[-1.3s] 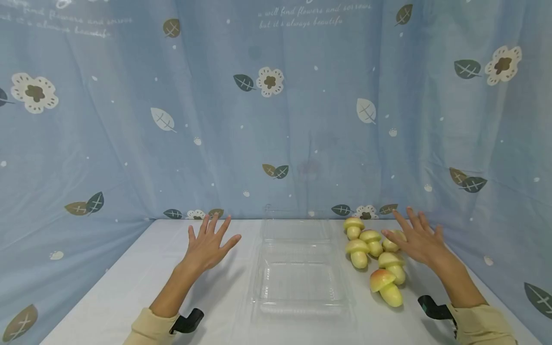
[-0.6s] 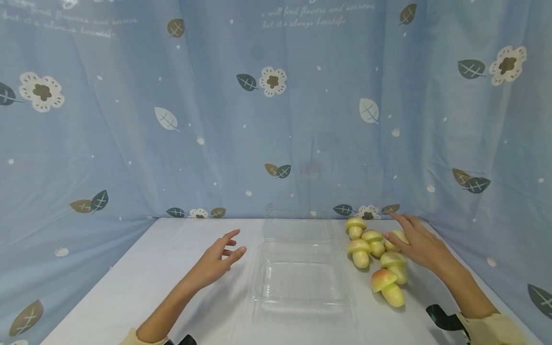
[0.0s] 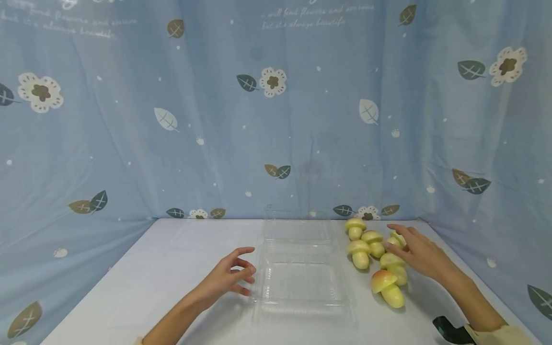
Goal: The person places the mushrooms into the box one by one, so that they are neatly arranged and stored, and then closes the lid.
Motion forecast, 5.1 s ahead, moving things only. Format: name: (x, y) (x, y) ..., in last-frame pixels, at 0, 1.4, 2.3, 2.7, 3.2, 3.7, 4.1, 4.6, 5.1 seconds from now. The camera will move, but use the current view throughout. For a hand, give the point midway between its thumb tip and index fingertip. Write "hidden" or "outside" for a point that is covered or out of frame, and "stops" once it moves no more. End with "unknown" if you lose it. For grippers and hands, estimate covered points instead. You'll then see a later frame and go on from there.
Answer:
pale yellow toy mushroom: (394, 267) (394, 267) (394, 267) (397, 266) (399, 266) (399, 266) (398, 264) (398, 259) (391, 249)
right hand: (387, 237) (392, 257) (391, 264) (391, 264) (393, 263) (392, 262) (391, 260) (391, 252) (386, 241)

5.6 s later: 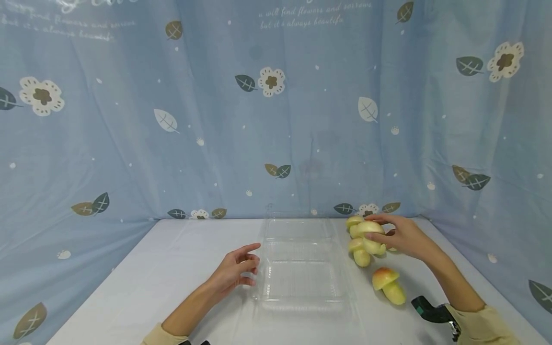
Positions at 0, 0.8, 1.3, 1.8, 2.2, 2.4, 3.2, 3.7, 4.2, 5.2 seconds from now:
pale yellow toy mushroom: (371, 236) (346, 233) (331, 232) (314, 232) (299, 237) (292, 242) (278, 254) (274, 257) (275, 258) (277, 263)
right hand: (367, 230) (341, 228) (326, 228) (308, 229) (291, 235) (284, 239) (270, 253) (266, 255) (268, 257) (278, 256)

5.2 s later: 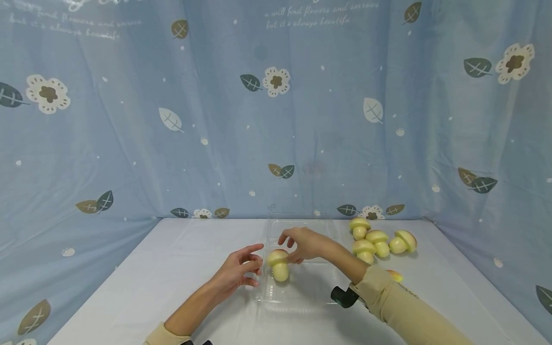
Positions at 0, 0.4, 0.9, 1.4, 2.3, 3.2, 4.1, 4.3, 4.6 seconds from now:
right hand: (281, 257) (295, 250) (334, 246) (364, 249) (390, 259) (388, 275) stops

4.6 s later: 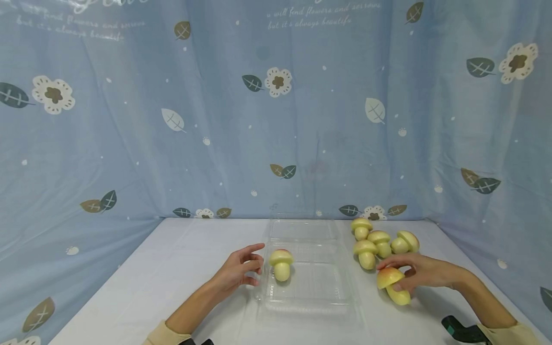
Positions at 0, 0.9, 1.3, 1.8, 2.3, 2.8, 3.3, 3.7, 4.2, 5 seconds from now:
yellow toy mushroom with reddish cap: (393, 285) (386, 270) (380, 260) (369, 251) (355, 244) (342, 242) (328, 245) (316, 249) (308, 258) (303, 259)
right hand: (388, 278) (383, 261) (375, 253) (364, 245) (348, 239) (335, 237) (320, 241) (307, 245) (299, 256) (300, 258)

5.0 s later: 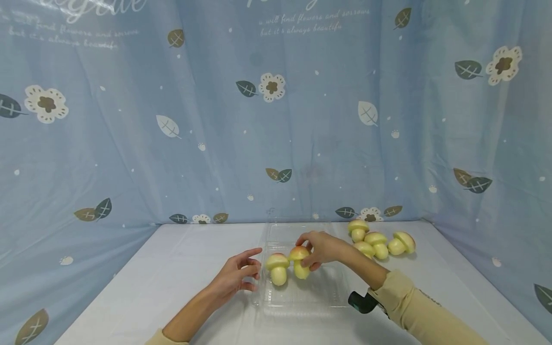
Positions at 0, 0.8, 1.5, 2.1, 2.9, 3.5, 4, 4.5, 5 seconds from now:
right hand: (297, 261) (302, 265) (312, 252) (338, 237) (364, 226) (387, 223) (396, 231) (400, 238) (403, 241)

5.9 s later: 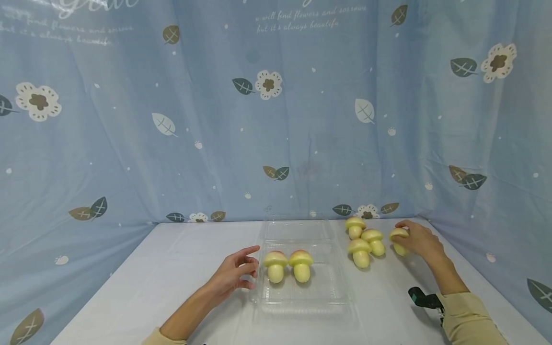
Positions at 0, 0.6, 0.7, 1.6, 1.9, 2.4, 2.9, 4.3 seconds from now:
pale yellow toy mushroom: (400, 241) (397, 231) (396, 230) (380, 228) (374, 229) (361, 234) (350, 238) (327, 253)
right hand: (397, 234) (391, 224) (390, 223) (372, 220) (367, 222) (354, 228) (343, 232) (319, 249)

